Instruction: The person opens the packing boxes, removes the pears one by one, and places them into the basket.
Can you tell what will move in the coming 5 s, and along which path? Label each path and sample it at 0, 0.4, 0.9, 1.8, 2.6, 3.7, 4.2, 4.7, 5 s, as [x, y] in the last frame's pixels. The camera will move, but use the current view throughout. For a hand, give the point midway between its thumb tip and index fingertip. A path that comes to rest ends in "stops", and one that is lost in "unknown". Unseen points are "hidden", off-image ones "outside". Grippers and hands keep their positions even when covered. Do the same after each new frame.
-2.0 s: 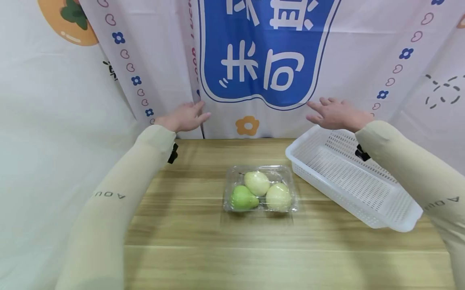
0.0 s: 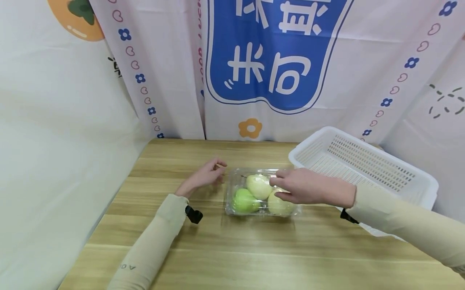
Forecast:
left hand: [219, 168] [223, 172] [224, 174] [225, 175] [226, 179] [224, 181] stops
right hand: [269, 191] [267, 205] [269, 211] [272, 209] [268, 209] [264, 210] [264, 208] stops

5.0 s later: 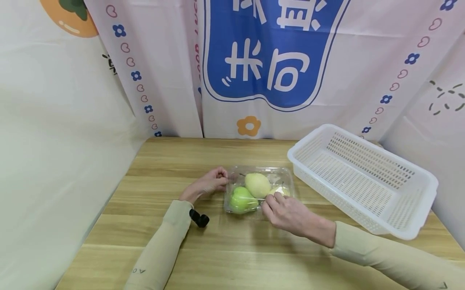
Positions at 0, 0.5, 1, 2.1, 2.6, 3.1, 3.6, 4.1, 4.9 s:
right hand: [264, 205] [265, 202] [266, 204] [262, 204] [262, 202] [264, 201] [263, 199] [263, 199] [263, 194]

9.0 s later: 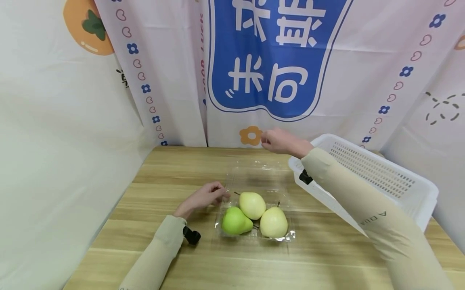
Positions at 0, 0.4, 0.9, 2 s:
right hand: [260, 145] [261, 147] [263, 152] [310, 153]

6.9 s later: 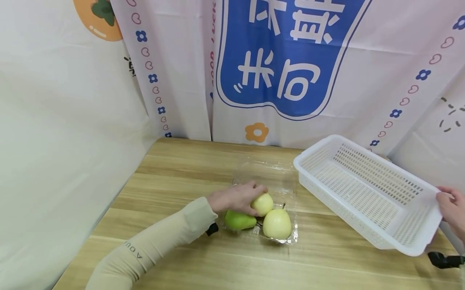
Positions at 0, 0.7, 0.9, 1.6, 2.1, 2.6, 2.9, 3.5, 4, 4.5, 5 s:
pale yellow pear: [262, 204] [262, 205] [263, 205] [264, 198] [275, 182] [289, 164] [302, 159] [321, 156] [334, 162] [331, 169] [328, 174]
left hand: [257, 204] [258, 206] [259, 208] [260, 202] [269, 183] [284, 165] [295, 161] [314, 159] [327, 165] [326, 170] [321, 174]

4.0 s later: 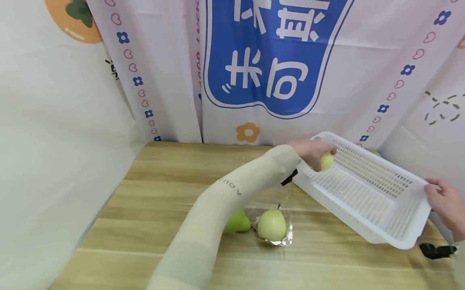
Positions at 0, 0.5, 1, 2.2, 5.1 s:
pale yellow pear: [325, 160] [323, 167] [320, 172] [313, 173] [313, 173]
left hand: [318, 163] [317, 168] [313, 172] [307, 164] [247, 226]

